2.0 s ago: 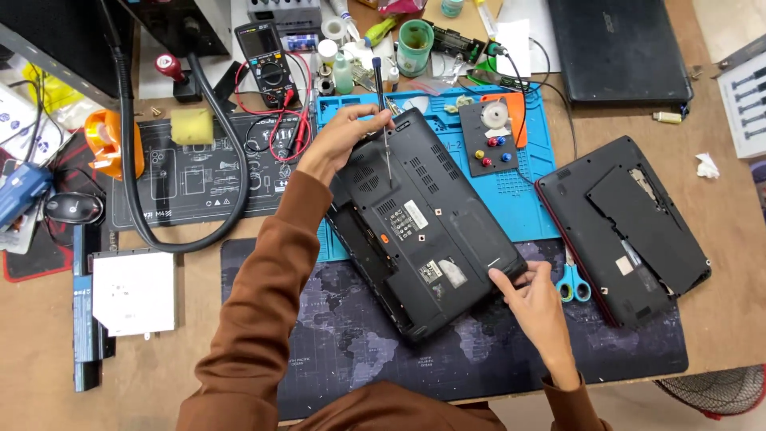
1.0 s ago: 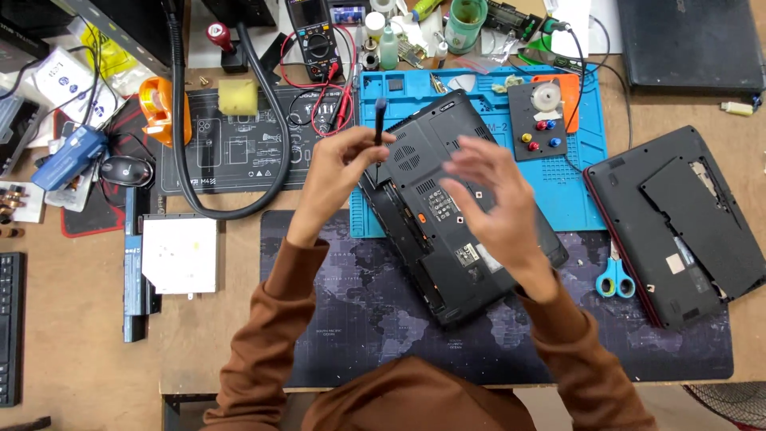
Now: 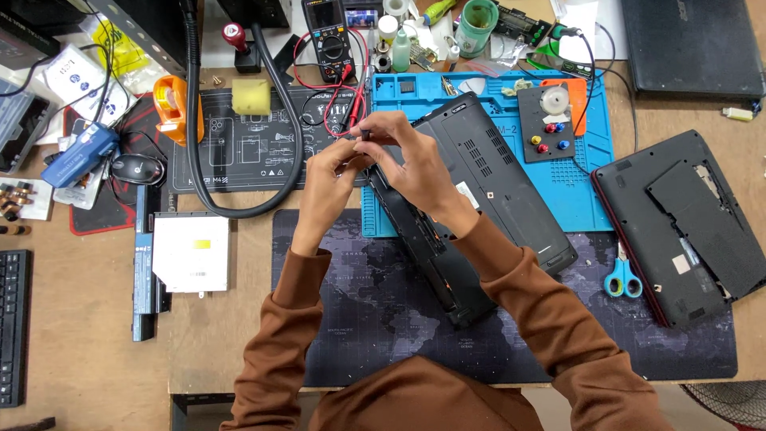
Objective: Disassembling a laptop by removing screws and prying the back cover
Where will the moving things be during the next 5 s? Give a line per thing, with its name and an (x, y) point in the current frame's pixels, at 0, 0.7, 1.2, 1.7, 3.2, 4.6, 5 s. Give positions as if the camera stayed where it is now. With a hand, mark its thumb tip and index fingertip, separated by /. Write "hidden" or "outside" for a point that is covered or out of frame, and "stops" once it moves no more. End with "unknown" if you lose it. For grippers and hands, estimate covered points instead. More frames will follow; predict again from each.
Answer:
thin black screwdriver with blue cap: (364, 146) (359, 148) (357, 143) (362, 143) (308, 149) (331, 154) (419, 238)
left hand: (368, 155)/(377, 150) (361, 157)/(370, 154) (372, 150)/(375, 154) (375, 156)/(381, 151) (312, 147)/(309, 141) (330, 155)/(327, 146) (430, 257)/(430, 254)
right hand: (360, 144)/(360, 121) (345, 143)/(347, 132) (351, 132)/(351, 119) (363, 131)/(363, 121) (401, 131)/(401, 129) (421, 94)/(413, 90) (427, 250)/(432, 209)

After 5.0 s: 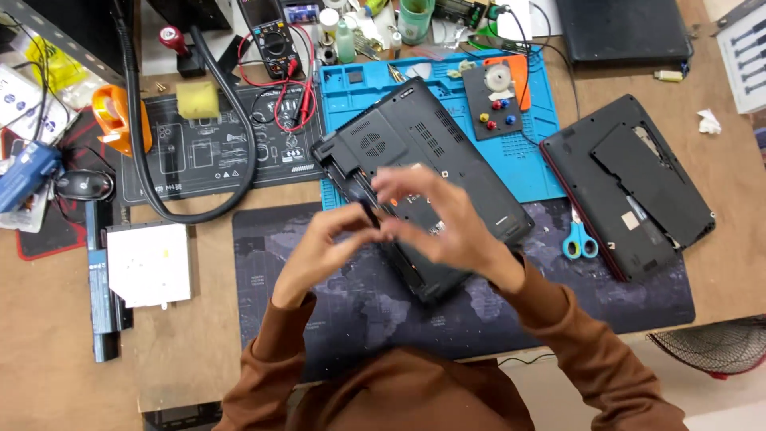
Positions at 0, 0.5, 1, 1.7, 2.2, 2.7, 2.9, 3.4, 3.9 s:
thin black screwdriver with blue cap: (373, 217) (427, 280) (426, 283) (434, 287) (428, 296) (430, 290) (427, 279) (424, 280) (421, 281)
left hand: (387, 235)/(386, 231) (429, 287)/(429, 292) (422, 285)/(426, 297) (416, 290)/(437, 296) (428, 303)/(416, 286) (435, 298)/(421, 284) (429, 291)/(426, 294) (426, 300)/(440, 270) (430, 297)/(419, 279)
right hand: (378, 226)/(377, 183) (429, 286)/(434, 277) (426, 290)/(436, 282) (425, 300)/(446, 296) (424, 314)/(433, 304) (430, 299)/(436, 295) (436, 290)/(431, 284) (427, 311)/(432, 293) (423, 298)/(430, 282)

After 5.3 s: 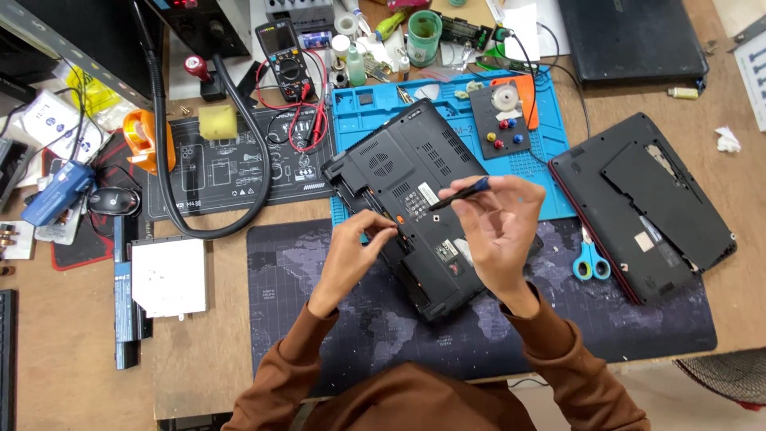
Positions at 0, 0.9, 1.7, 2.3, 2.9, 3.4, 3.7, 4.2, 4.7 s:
black laptop with white labels and orange latch: (429, 208) (429, 208) (432, 207) (399, 222) (361, 229) (362, 228) (367, 228) (383, 227) (388, 224)
thin black screwdriver with blue cap: (443, 202) (427, 159) (492, 183) (542, 231) (514, 218) (512, 215) (512, 206) (483, 170) (501, 133)
left hand: (399, 232)/(398, 228) (350, 101)/(352, 99) (407, 127)/(376, 135) (319, 164)/(304, 172) (259, 198)/(263, 222) (262, 193)/(267, 216) (268, 198)/(272, 210) (293, 226)/(289, 254) (322, 199)/(303, 206)
right hand: (459, 200)/(494, 178) (447, 135)/(446, 129) (475, 188)/(486, 173) (535, 213)/(512, 216) (474, 219)/(472, 204) (473, 211)/(473, 196) (475, 198)/(475, 183) (463, 163)/(459, 157) (497, 125)/(482, 118)

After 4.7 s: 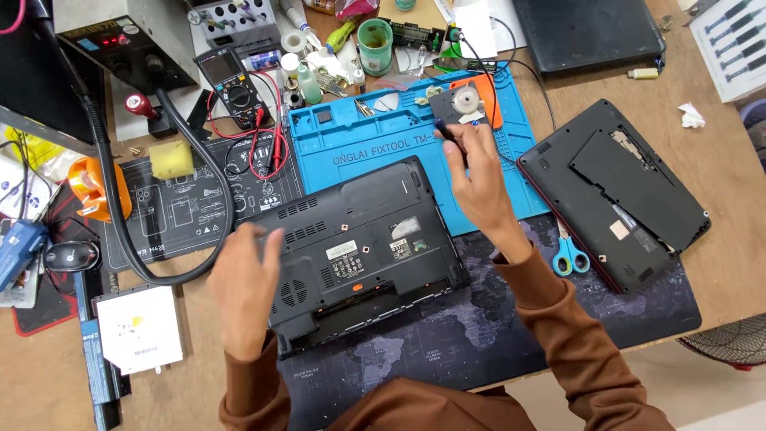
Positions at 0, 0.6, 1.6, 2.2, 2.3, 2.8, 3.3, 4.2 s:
thin black screwdriver with blue cap: (456, 146) (437, 178) (432, 162) (429, 171) (431, 170) (427, 170) (430, 172) (387, 152)
left hand: (283, 233)/(265, 241) (417, 186)/(423, 171) (435, 174)/(442, 151) (424, 176)/(433, 179) (428, 179)/(425, 180) (436, 171)/(431, 179) (438, 177)/(422, 176) (404, 163)/(398, 158)
right hand: (451, 138)/(436, 132) (447, 167)/(468, 145) (434, 159)/(439, 148) (413, 176)/(438, 153) (419, 172)/(445, 156) (410, 177)/(432, 154) (416, 176)/(440, 154) (434, 176)/(427, 152)

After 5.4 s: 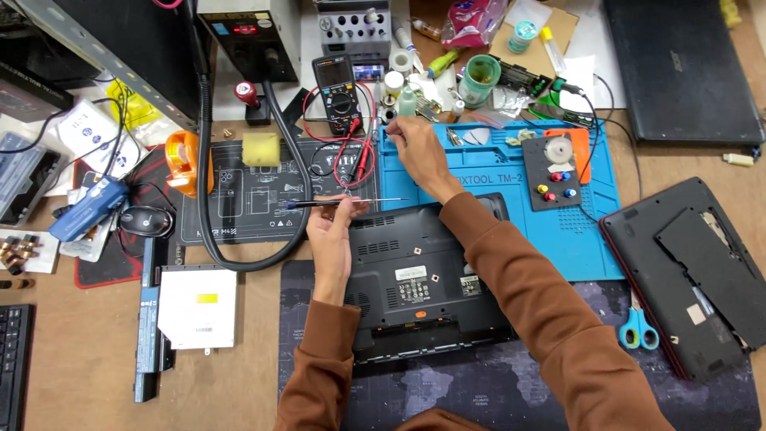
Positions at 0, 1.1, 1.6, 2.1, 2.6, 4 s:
right hand: (392, 134)/(388, 130) (406, 151)/(394, 142) (412, 142)/(403, 130) (384, 138)/(380, 124) (405, 148)/(389, 137) (409, 139)/(397, 134)

